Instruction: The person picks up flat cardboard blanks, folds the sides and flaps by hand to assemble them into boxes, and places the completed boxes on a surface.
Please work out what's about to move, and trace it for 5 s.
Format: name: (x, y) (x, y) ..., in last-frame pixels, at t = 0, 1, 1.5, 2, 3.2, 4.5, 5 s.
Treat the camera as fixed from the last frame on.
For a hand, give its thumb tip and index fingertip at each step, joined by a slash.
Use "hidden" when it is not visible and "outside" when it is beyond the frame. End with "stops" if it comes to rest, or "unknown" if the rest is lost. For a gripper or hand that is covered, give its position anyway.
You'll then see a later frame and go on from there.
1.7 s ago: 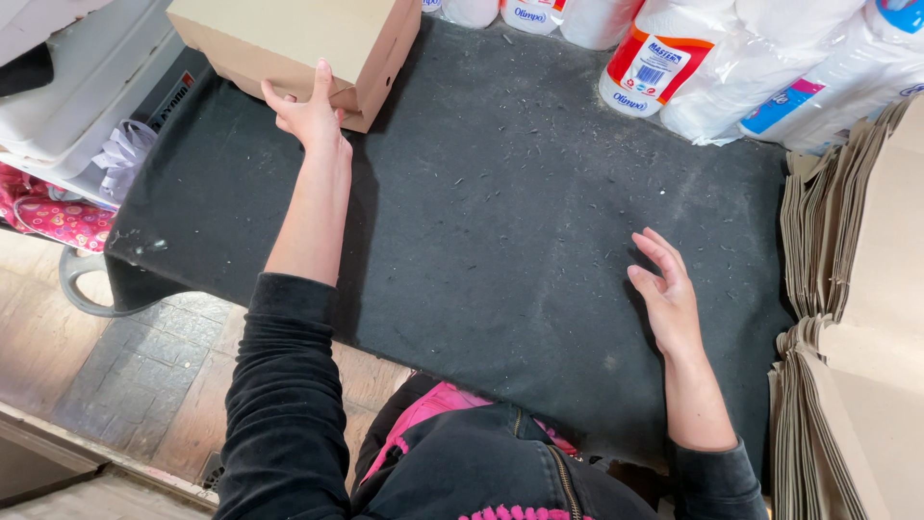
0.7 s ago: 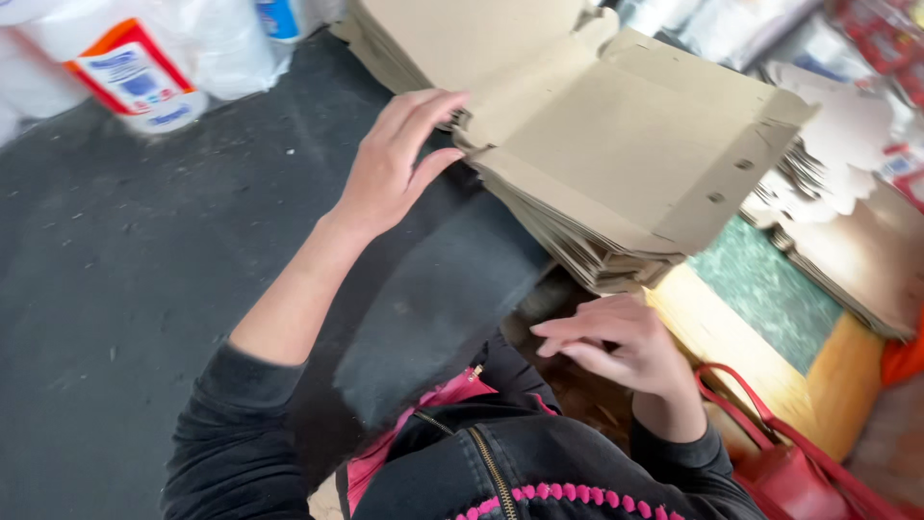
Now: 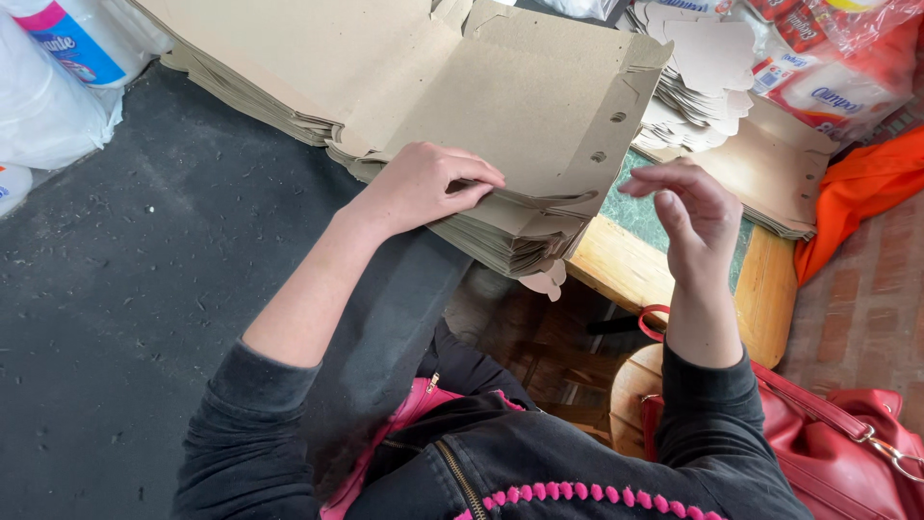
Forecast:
brown cardboard clamshell box blank: (419, 75) (425, 74) (417, 46) (457, 0) outside (26, 252) (35, 264)
left hand: (493, 191)/(501, 193) (486, 182)/(500, 178) (448, 113)/(413, 83) (183, 61)/(270, 67) (175, 12)/outside outside outside
right hand: (652, 194)/(637, 170) (572, 153)/(576, 148) (609, 44)/(613, 36) outside (797, 42)/(772, 68) (236, 443)/(213, 464) (221, 472)/(190, 480)

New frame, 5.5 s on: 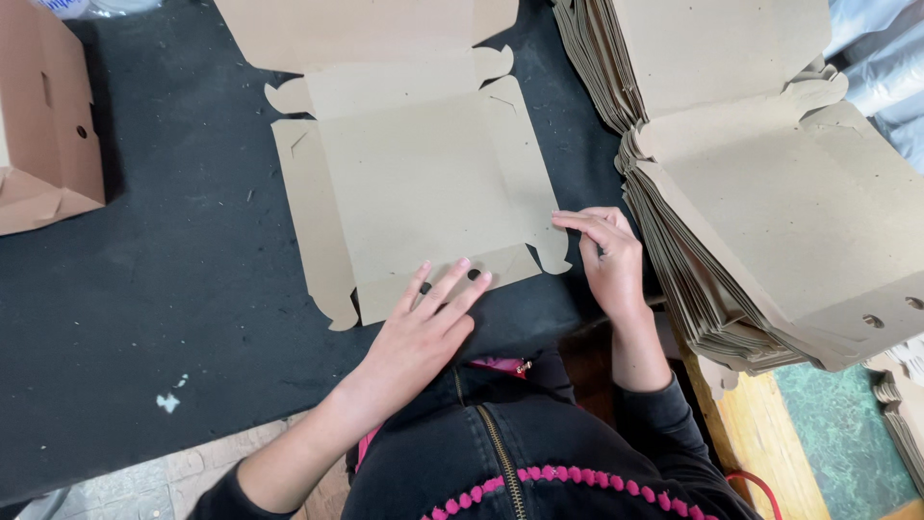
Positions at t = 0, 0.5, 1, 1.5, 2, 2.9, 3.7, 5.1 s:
brown cardboard clamshell box blank: (393, 94) (402, 99) (395, 99) (390, 100) (383, 101) (382, 104) (392, 104) (472, 122)
left hand: (464, 321)/(459, 323) (457, 278)/(452, 263) (459, 281)/(449, 259) (439, 289)/(450, 278) (329, 317)/(320, 292) (365, 279)/(359, 286) (387, 284)/(392, 276) (383, 215)/(372, 222)
right hand: (585, 226)/(554, 223) (559, 238)/(557, 236) (513, 238)/(513, 236) (495, 245)/(502, 234) (410, 273)/(411, 272) (400, 269)/(401, 271) (538, 135)/(564, 96) (502, 244)/(505, 204)

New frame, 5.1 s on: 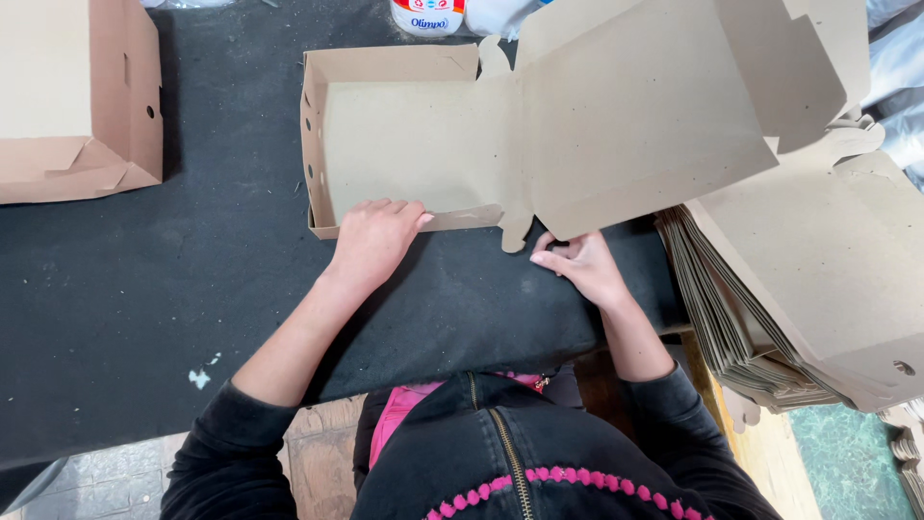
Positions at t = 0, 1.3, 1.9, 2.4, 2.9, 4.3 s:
brown cardboard clamshell box blank: (520, 137) (502, 127) (494, 128) (342, 144) stops
left hand: (426, 217)/(412, 224) (426, 215)/(411, 226) (416, 214)/(400, 220) (253, 199)/(251, 222) (429, 231)/(437, 215) (412, 211)/(422, 210)
right hand: (534, 257)/(541, 219) (484, 199)/(494, 228) (488, 223)/(495, 228) (547, 230)/(617, 157) (573, 217)/(579, 209) (550, 184)/(580, 152)

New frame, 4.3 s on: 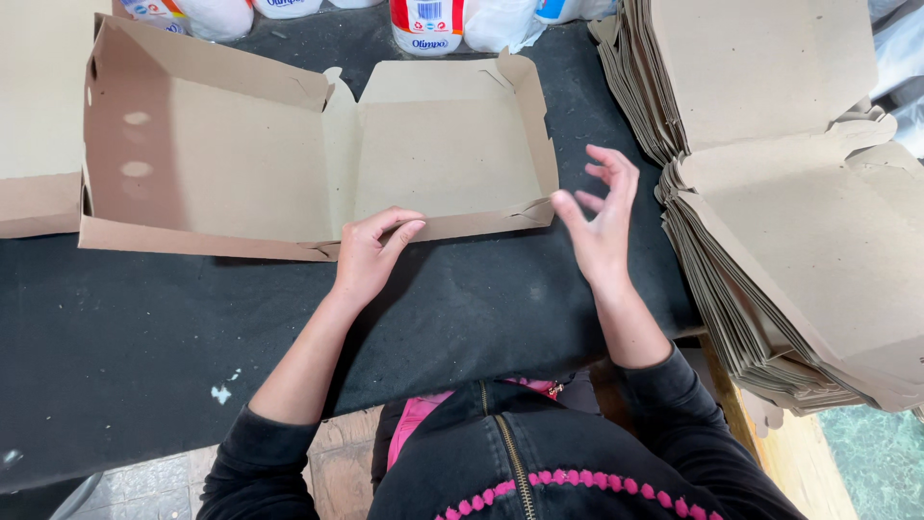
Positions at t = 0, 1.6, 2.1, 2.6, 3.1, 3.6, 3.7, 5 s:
brown cardboard clamshell box blank: (344, 166) hidden (356, 101) (388, 140) (389, 138) (399, 130) (407, 129) (470, 143)
right hand: (550, 189)/(578, 156) (466, 239)/(489, 141) (478, 205)/(469, 204) (499, 193)/(503, 201) (498, 196)/(505, 202) (494, 196)/(502, 204) (491, 198)/(499, 204) (433, 225)/(435, 227)

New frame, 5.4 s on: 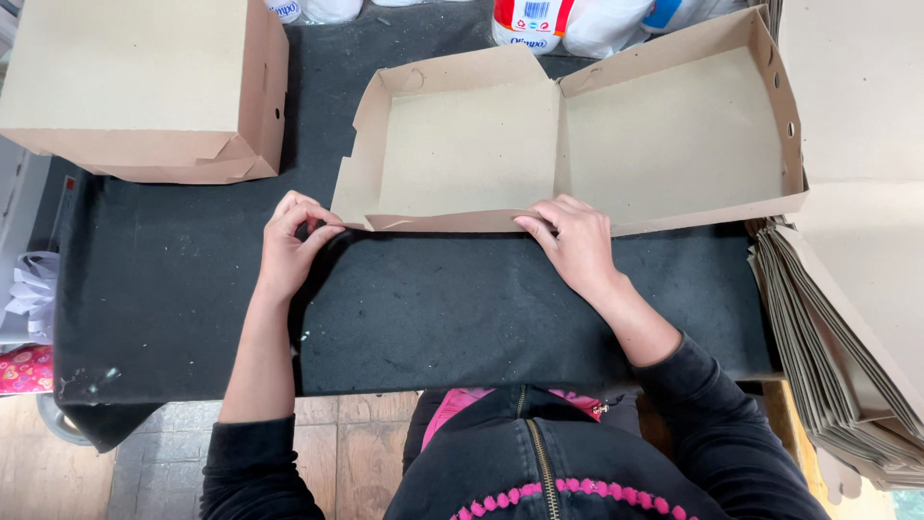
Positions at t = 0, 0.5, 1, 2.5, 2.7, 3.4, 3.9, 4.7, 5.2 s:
brown cardboard clamshell box blank: (559, 144) (560, 141) (557, 142) (534, 128) (577, 116) (564, 159) (563, 139) (550, 141) (477, 173)
left hand: (342, 226)/(339, 220) (375, 221)/(364, 221) (389, 226)/(371, 235) unknown
right hand: (524, 218)/(530, 226) (519, 221)/(523, 232) (516, 224)/(519, 233) (650, 207)/(705, 154) (669, 210)/(664, 163) (649, 195)/(673, 154) (692, 159)/(660, 134) (631, 193)/(634, 156) (625, 228)/(618, 158)

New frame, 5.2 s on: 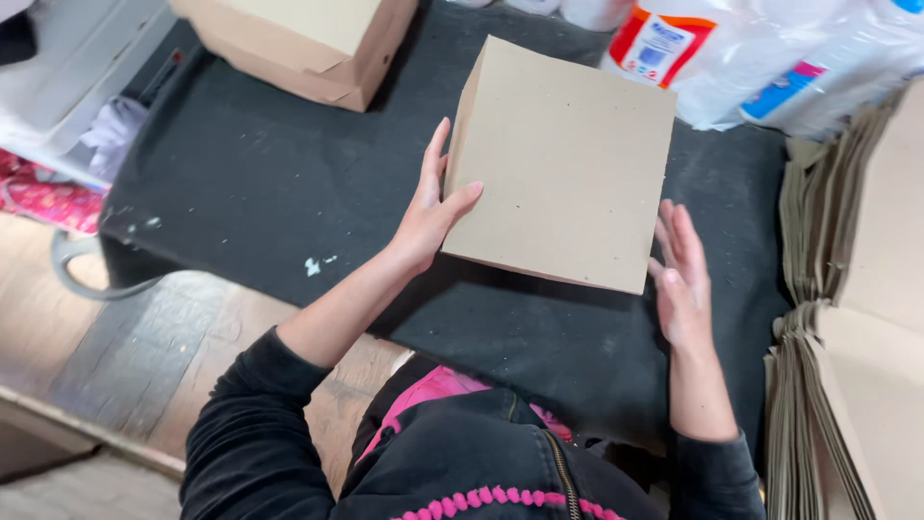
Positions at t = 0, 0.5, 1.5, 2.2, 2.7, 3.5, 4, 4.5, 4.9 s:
brown cardboard clamshell box blank: (560, 166) (220, 144) (267, 155) stops
brown cardboard clamshell box blank: (881, 325) (881, 325) (881, 325) (881, 325) outside outside outside outside (769, 121)
left hand: (476, 184)/(442, 122) (205, 232)/(136, 233) (352, 188)/(344, 159) outside outside outside outside outside outside
right hand: (670, 272)/(685, 210) (672, 261)/(676, 226) (655, 285)/(643, 253) outside outside unknown

